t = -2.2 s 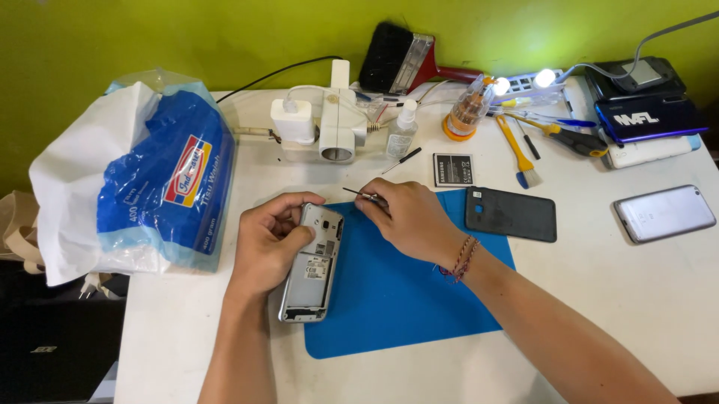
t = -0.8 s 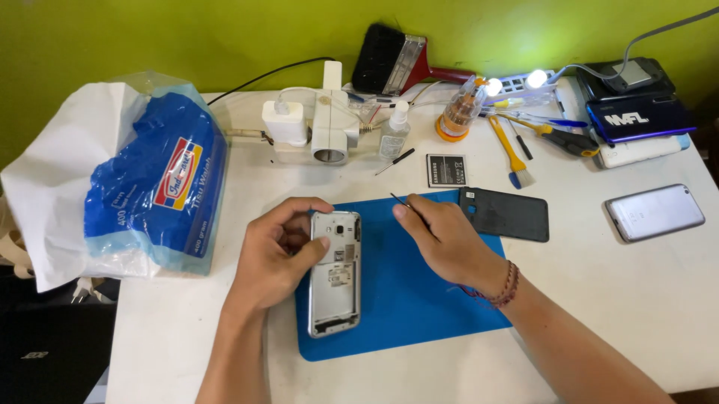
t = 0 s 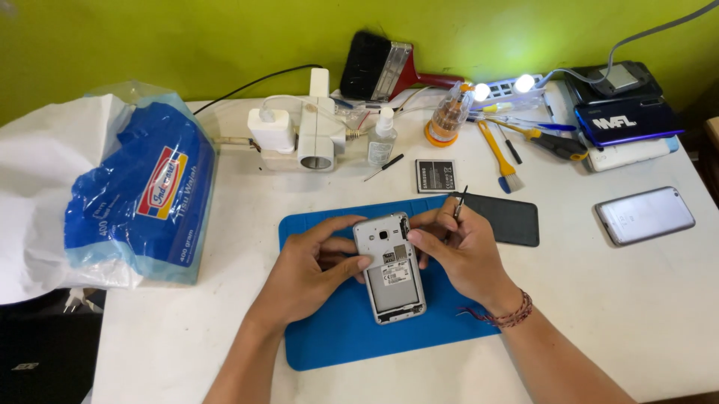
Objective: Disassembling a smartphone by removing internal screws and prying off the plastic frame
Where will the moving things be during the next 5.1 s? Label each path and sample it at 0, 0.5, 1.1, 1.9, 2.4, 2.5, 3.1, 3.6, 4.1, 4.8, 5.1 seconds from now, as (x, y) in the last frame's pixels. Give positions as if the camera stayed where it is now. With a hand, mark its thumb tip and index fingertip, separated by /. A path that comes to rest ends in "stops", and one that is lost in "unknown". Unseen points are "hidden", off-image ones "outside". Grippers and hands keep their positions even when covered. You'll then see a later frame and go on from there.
opened white smartphone: (390, 268) (385, 262) (385, 258) (387, 273) (371, 290) (371, 290) (370, 291) (370, 291) (371, 291) (366, 287) (363, 284)
silver precision screwdriver: (457, 210) (454, 205) (457, 221) (465, 217) (449, 227) (456, 217) (426, 222) (419, 224) (410, 235) stops
left hand: (367, 261)/(368, 219) (360, 254)/(363, 211) (357, 249)/(363, 201) (357, 261)/(362, 222) (379, 261)/(380, 250) (379, 261)/(378, 249) (376, 261)/(376, 241) (375, 259)/(376, 241) (376, 262)/(377, 238) (375, 255)/(378, 241) (373, 253)/(377, 240)
right hand: (411, 232)/(451, 234) (453, 200)/(437, 199) (443, 215)/(437, 216) (425, 232)/(460, 231) (446, 219)/(444, 249) (456, 208)/(441, 230) (416, 226)/(415, 204) (413, 232)/(425, 198) (405, 245)/(412, 230) (421, 233)/(409, 216) (420, 234)/(409, 219)

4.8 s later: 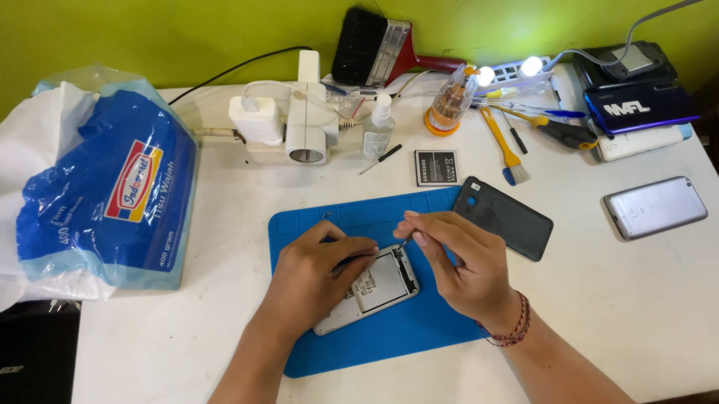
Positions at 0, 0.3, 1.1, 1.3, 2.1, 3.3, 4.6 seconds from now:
silver precision screwdriver: (409, 233) (410, 234) (409, 234) (410, 237) (413, 234) (419, 229) (427, 222)
left hand: (371, 256)/(374, 241) (369, 254)/(373, 240) (364, 253)/(374, 240) (364, 252)/(375, 241) (365, 253)/(374, 241) (327, 218)/(330, 216) (329, 199)/(332, 196)
right hand: (421, 234)/(408, 216) (420, 235)/(408, 220) (414, 230)/(405, 216) (414, 238)/(411, 225) (426, 226)/(414, 215) (432, 224)/(445, 216) (442, 211)/(449, 203)

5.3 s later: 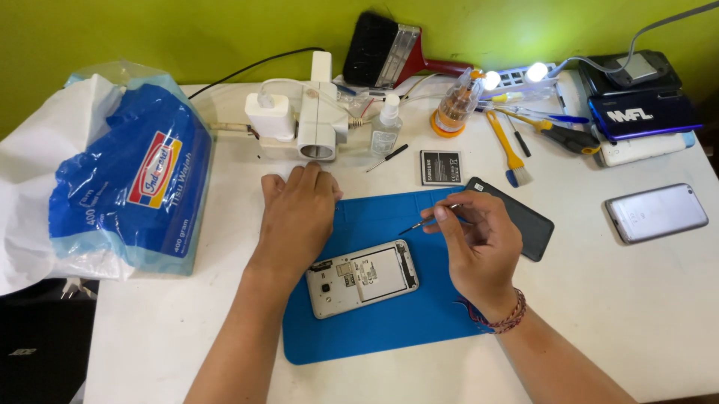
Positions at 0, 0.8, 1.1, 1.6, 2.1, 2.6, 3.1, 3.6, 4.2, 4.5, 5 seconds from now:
silver precision screwdriver: (428, 220) (437, 220) (435, 224) (438, 223) (439, 222) (440, 222) (436, 226) (424, 239) stops
left hand: (335, 192)/(326, 198) (321, 189)/(326, 187) (338, 192)/(337, 186) (338, 200)/(341, 200) (319, 221)/(314, 194) (323, 218)/(321, 200) (399, 300)/(390, 239) stops
right hand: (444, 207)/(449, 200) (446, 208)/(461, 190) (442, 211)/(460, 195) (444, 210)/(462, 195) (444, 209)/(461, 194) (447, 207)/(463, 189) (433, 220)/(450, 206) (418, 245)/(431, 235) (423, 249)/(419, 244) (431, 235)/(423, 223) (420, 243)/(426, 236)

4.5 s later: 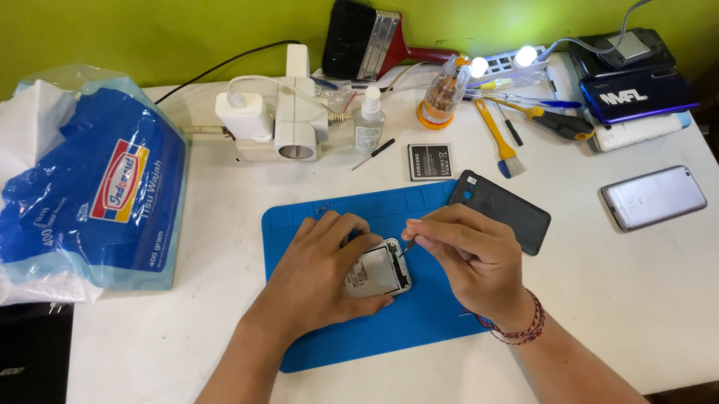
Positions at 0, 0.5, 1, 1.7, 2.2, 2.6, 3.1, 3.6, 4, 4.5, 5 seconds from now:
silver precision screwdriver: (411, 240) (411, 242) (412, 239) (413, 236) (413, 229) (413, 232) (421, 226) (440, 217) stops
left hand: (390, 301)/(377, 244) (388, 303)/(378, 245) (398, 308)/(380, 242) (398, 307)/(382, 239) (389, 274)/(379, 241) (387, 262)/(378, 242) (391, 254)/(393, 242) (411, 257)/(405, 258) (407, 257)/(399, 257) (316, 200)/(314, 200) (316, 195)/(318, 192)
right hand: (419, 237)/(410, 225) (408, 246)/(414, 239) (423, 234)/(418, 216) (413, 237)/(412, 222) (422, 226)/(418, 201) (425, 227)/(415, 202) (439, 216)/(438, 199) (457, 204)/(463, 185) (456, 206)/(462, 188) (449, 211)/(453, 191) (449, 209)/(451, 190)

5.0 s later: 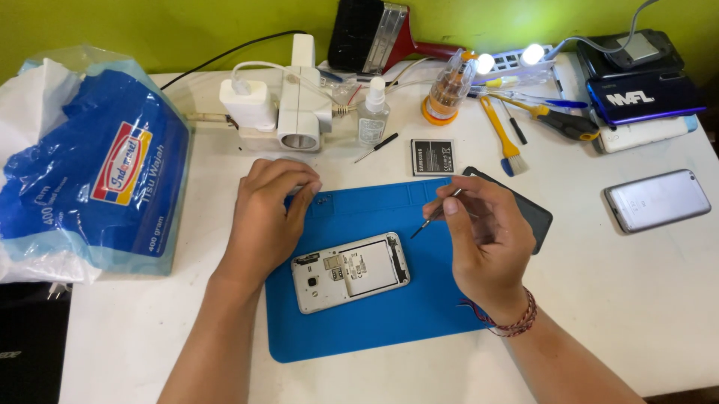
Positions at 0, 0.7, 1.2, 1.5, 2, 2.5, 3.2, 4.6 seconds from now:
opened white smartphone: (351, 273) (350, 258) (351, 247) stops
silver precision screwdriver: (436, 213) (427, 227) (420, 225) (420, 226) (421, 223) (419, 224) (414, 233) (415, 231)
left hand: (317, 185)/(319, 182) (370, 287)/(376, 225) (382, 273)/(379, 220) (384, 273)/(379, 221) (384, 273)/(379, 225) stops
right hand: (450, 202)/(453, 184) (429, 211)/(438, 196) (424, 214)/(438, 199) (424, 215)/(438, 199) (424, 211)/(439, 196) (427, 209)/(435, 193) (423, 229)/(417, 217) (425, 221)/(414, 212)

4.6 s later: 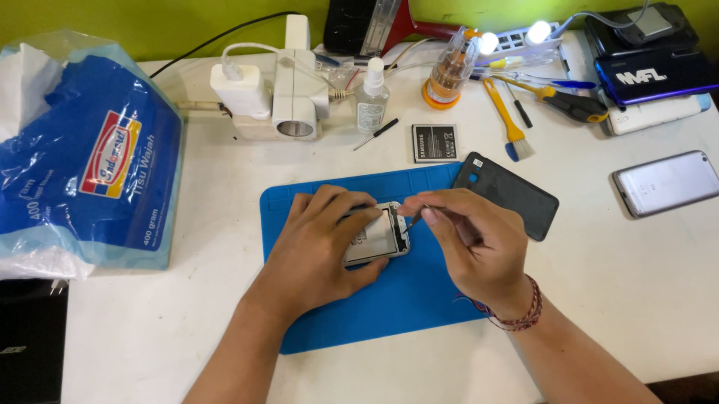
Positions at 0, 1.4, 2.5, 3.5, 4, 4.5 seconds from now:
silver precision screwdriver: (418, 219) (422, 214) (445, 198) (445, 201) (432, 215) (419, 227)
left hand: (383, 262)/(381, 217) (388, 240)/(387, 225) (407, 221)/(400, 224) (313, 180)/(319, 188) (379, 245)/(359, 204) (390, 270)/(380, 214)
right hand: (428, 209)/(416, 200) (430, 201)/(433, 188) (466, 181)/(472, 171) (464, 183)/(469, 174) (435, 196)/(451, 189) (419, 213)/(430, 203)

